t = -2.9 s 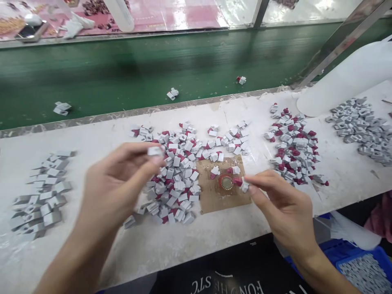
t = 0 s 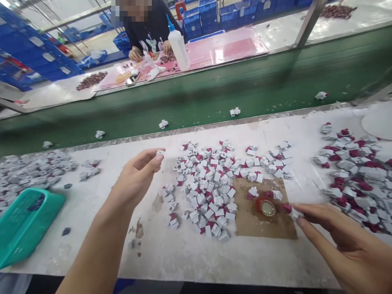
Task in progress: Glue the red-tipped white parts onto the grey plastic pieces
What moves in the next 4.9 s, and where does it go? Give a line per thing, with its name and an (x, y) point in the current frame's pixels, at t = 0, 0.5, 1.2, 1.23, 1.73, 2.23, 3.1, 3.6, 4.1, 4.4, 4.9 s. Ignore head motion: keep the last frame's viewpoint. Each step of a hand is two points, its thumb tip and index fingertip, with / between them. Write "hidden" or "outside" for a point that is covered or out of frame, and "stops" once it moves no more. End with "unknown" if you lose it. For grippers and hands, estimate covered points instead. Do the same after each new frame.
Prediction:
grey plastic piece: (160, 154) (246, 179) (280, 189) (282, 188) (299, 190) (299, 189) (254, 105) (222, 114) stops
red-tipped white part: hidden (291, 212) (291, 215) (291, 215) (321, 198) (316, 196) (256, 105) (225, 112) stops
grey plastic piece: hidden hidden hidden hidden hidden hidden hidden hidden (143, 158) (163, 162) (170, 168)
red-tipped white part: (321, 96) (321, 96) (321, 96) (321, 96) (321, 96) (321, 96) (287, 146) (285, 166) (281, 189) (279, 206) (277, 210)
left hand: (166, 153)/(166, 155) (212, 171)/(208, 165) (255, 184)/(250, 177) (256, 184)/(251, 177) (297, 193)/(287, 182) (296, 193)/(294, 187) (260, 104)/(252, 103) (160, 150)/(164, 145) (148, 160)/(147, 159) (167, 163)/(161, 164) (170, 168)/(164, 169)

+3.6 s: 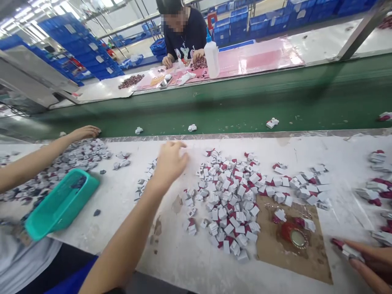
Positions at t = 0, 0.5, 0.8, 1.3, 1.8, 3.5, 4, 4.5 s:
grey plastic piece: hidden (174, 158) (193, 166) (199, 173) (295, 208) (298, 121) (281, 129) (281, 129)
red-tipped white part: (327, 194) (323, 221) (320, 240) (320, 244) (354, 257) (299, 119) (286, 127) (286, 127)
red-tipped white part: (385, 117) (385, 117) (385, 117) (385, 117) (385, 117) (373, 203) (368, 232) (363, 264)
left hand: (187, 152)/(190, 148) (174, 159)/(172, 158) (191, 165)/(185, 165) (194, 171)/(188, 170) (254, 190)/(251, 179) (295, 113)/(287, 113) (252, 129)/(255, 121) (169, 164)/(166, 164)

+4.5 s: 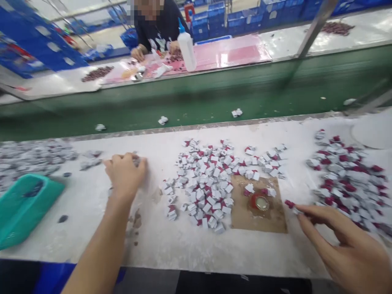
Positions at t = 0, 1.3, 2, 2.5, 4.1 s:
grey plastic piece: (135, 158) (218, 171) (273, 193) (239, 132) (232, 113)
red-tipped white part: (293, 207) (298, 194) (292, 197) (246, 131) (236, 111)
red-tipped white part: (349, 102) (349, 102) (349, 102) hidden (296, 214)
left hand: (144, 159)/(140, 160) (225, 177)/(222, 167) (281, 200)/(283, 193) (244, 131)/(243, 129) (166, 148)/(163, 150)
right hand: (299, 218)/(297, 214) (299, 193)/(297, 186) (283, 197)/(275, 191) (281, 101)/(281, 94) (300, 224)/(297, 214)

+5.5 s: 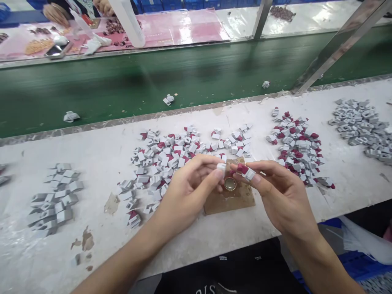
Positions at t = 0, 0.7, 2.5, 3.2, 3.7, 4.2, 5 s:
grey plastic piece: (221, 167) (216, 170) (145, 111) stops
red-tipped white part: (246, 171) (225, 172) (149, 108) stops
grey plastic piece: hidden hidden (55, 175) (113, 168) (103, 162) (176, 165) (231, 155)
red-tipped white part: (266, 84) (266, 84) (249, 185) (232, 184) (234, 185) (250, 171) (241, 155)
left hand: (224, 169)/(226, 170) (230, 167)/(234, 166) (79, 173)/(78, 175) (116, 174)/(118, 169) (105, 167)/(106, 165) (195, 173)/(192, 167) (226, 166)/(226, 163)
right hand: (250, 173)/(245, 167) (235, 171)/(227, 167) (256, 193)/(254, 186) (244, 189)/(233, 187) (244, 188)/(232, 185) (254, 174)/(249, 164) (228, 167)/(215, 159)

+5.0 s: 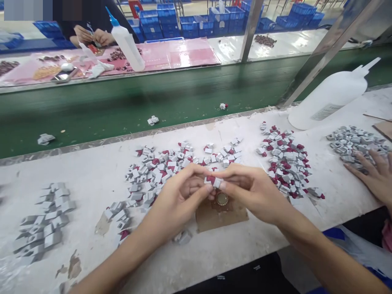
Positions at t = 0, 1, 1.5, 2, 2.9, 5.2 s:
grey plastic piece: (208, 180) (215, 115) (93, 131) stops
red-tipped white part: (215, 181) (216, 115) (98, 128) stops
grey plastic piece: hidden hidden hidden (94, 209) (188, 200) (160, 109)
red-tipped white part: (224, 106) hidden hidden (230, 208) (229, 205) (164, 105)
left hand: (215, 184)/(215, 180) (203, 115)/(204, 112) (67, 214)/(61, 212) (109, 195)/(109, 191) (201, 194)/(200, 190) (165, 223)/(169, 210)

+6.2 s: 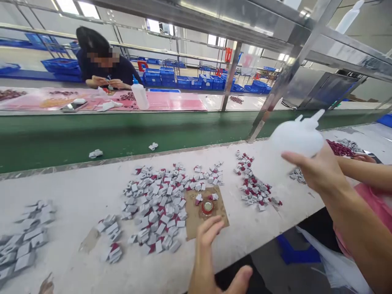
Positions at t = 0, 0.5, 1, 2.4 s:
large white squeeze bottle: (288, 149) (259, 250) (248, 246) (234, 243)
right hand: (277, 153)/(290, 134) (246, 259)/(244, 216) (230, 259)/(233, 213) (218, 249)/(228, 217)

